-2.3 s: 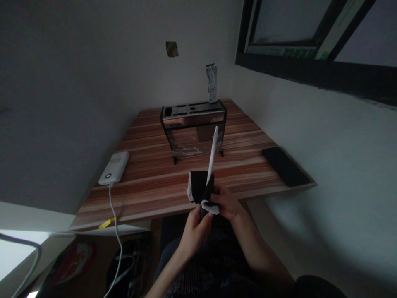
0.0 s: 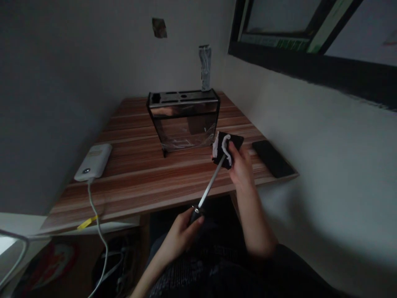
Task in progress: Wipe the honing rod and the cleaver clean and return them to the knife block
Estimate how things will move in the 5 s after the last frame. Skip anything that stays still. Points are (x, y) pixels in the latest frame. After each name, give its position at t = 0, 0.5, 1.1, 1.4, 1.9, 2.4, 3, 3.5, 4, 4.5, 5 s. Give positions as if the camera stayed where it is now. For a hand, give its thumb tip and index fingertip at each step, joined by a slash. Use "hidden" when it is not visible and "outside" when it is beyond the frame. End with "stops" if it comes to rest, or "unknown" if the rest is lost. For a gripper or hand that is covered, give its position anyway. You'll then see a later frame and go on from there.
steel honing rod with black handle: (208, 188) (201, 167) (207, 154) (212, 151) (208, 160) (210, 163) (201, 156) (201, 149) (201, 156) (205, 161) (205, 160)
black and white cleaning cloth: (226, 148) (197, 173) (199, 167) (203, 162) (212, 153) (239, 126) (201, 151) (194, 161) (202, 154) (225, 128) (228, 124)
left hand: (204, 218)/(200, 224) (199, 201)/(196, 206) (201, 186)/(199, 189) (199, 181)/(198, 184) (199, 182)/(200, 184) (199, 184)/(203, 182) (195, 179)/(196, 179) (193, 179)/(196, 178) (195, 179)/(197, 179) (196, 182)/(200, 179) (197, 183)/(199, 181)
right hand: (229, 143)/(223, 144) (192, 176)/(192, 172) (193, 171)/(194, 165) (196, 166)/(199, 159) (207, 155)/(209, 151) (240, 120)/(238, 120) (195, 153)/(197, 150) (187, 166)/(191, 159) (196, 153)/(198, 148) (221, 126)/(221, 126) (228, 118)/(223, 123)

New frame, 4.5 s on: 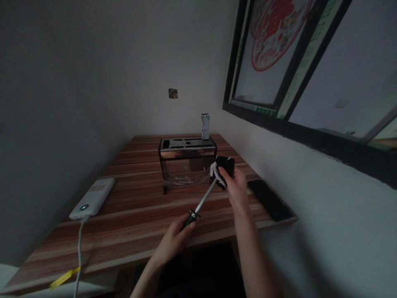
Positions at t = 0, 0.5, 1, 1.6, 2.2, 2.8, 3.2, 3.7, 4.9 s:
steel honing rod with black handle: (204, 199) (204, 198) (199, 187) (202, 194) (204, 197) (194, 186) (200, 186) (201, 189) (207, 202)
black and white cleaning cloth: (222, 170) (224, 166) (194, 199) (204, 191) (228, 158) (193, 192) (193, 199) (198, 195) (232, 168)
right hand: (219, 168)/(218, 167) (224, 161)/(220, 164) (188, 202)/(191, 194) (198, 192)/(200, 187) (224, 156)/(224, 153) (188, 192)/(189, 189) (186, 206)/(189, 195) (193, 197)/(195, 189) (231, 166)/(228, 165)

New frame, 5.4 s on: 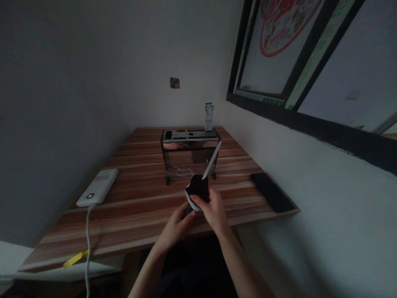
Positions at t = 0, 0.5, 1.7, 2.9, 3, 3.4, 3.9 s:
steel honing rod with black handle: (202, 178) hidden (211, 192) (205, 182) (206, 183) (208, 188) (210, 192)
black and white cleaning cloth: (197, 190) (202, 192) (239, 156) (200, 191) (201, 191) (209, 184) (234, 163)
right hand: (194, 193)/(196, 186) (196, 195)/(198, 188) (239, 152)/(236, 152) (193, 196)/(196, 186) (195, 195)/(197, 186) (205, 185)/(206, 179) (231, 159)/(230, 159)

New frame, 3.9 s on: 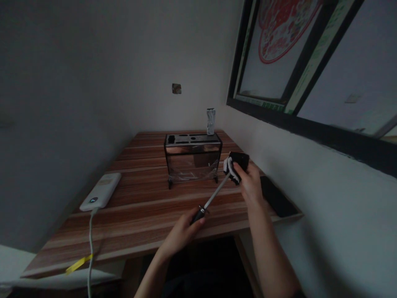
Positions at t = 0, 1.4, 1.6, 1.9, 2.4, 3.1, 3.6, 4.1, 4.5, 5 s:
steel honing rod with black handle: (213, 196) (208, 186) (209, 189) (210, 193) (212, 196) (208, 194) (211, 187) (212, 189) (212, 195) (215, 199)
black and white cleaning cloth: (236, 166) (203, 195) (205, 196) (214, 186) (236, 164) (219, 174) (206, 197) (207, 198) (222, 182) (244, 164)
right hand: (233, 163)/(232, 163) (196, 201)/(199, 191) (198, 200)/(201, 191) (207, 188)/(208, 183) (233, 161)/(232, 161) (218, 171)/(216, 174) (199, 202)/(201, 192) (202, 202)/(204, 194) (217, 183)/(218, 179) (243, 162)/(241, 161)

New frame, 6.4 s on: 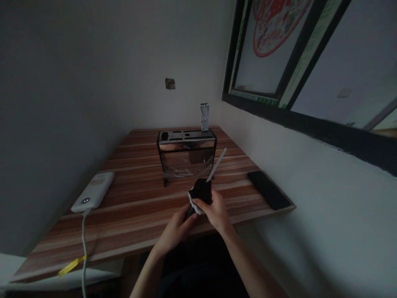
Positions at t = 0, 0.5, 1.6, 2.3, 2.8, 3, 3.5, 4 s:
steel honing rod with black handle: (205, 184) (206, 189) (206, 192) (204, 184) (205, 185) (205, 185) (207, 188) (208, 191)
black and white cleaning cloth: (200, 194) (208, 185) (219, 172) (199, 195) (201, 195) (201, 195) (205, 193) (222, 171)
right hand: (193, 199)/(197, 188) (203, 187)/(205, 180) (216, 171)/(215, 171) (193, 198)/(196, 187) (194, 200)/(196, 189) (195, 198)/(197, 188) (200, 195)/(202, 188) (218, 171)/(217, 170)

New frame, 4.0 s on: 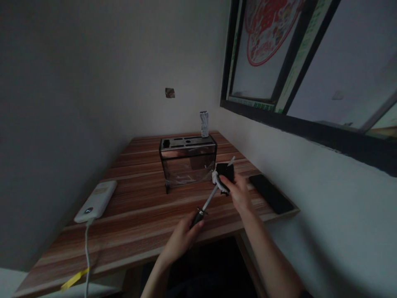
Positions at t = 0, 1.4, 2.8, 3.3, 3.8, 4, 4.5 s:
black and white cleaning cloth: (223, 176) (230, 187) (208, 202) (214, 199) (206, 203) stops
left hand: (203, 222)/(204, 214) (198, 215)/(201, 217) (199, 216)/(198, 220) (200, 217)/(198, 224) (201, 218)/(202, 222) stops
right hand: (220, 176)/(219, 175) (233, 182)/(229, 180) (210, 201)/(207, 198) (218, 197)/(214, 193) (201, 207)/(201, 200) (202, 207)/(204, 198) (201, 211)/(201, 199)

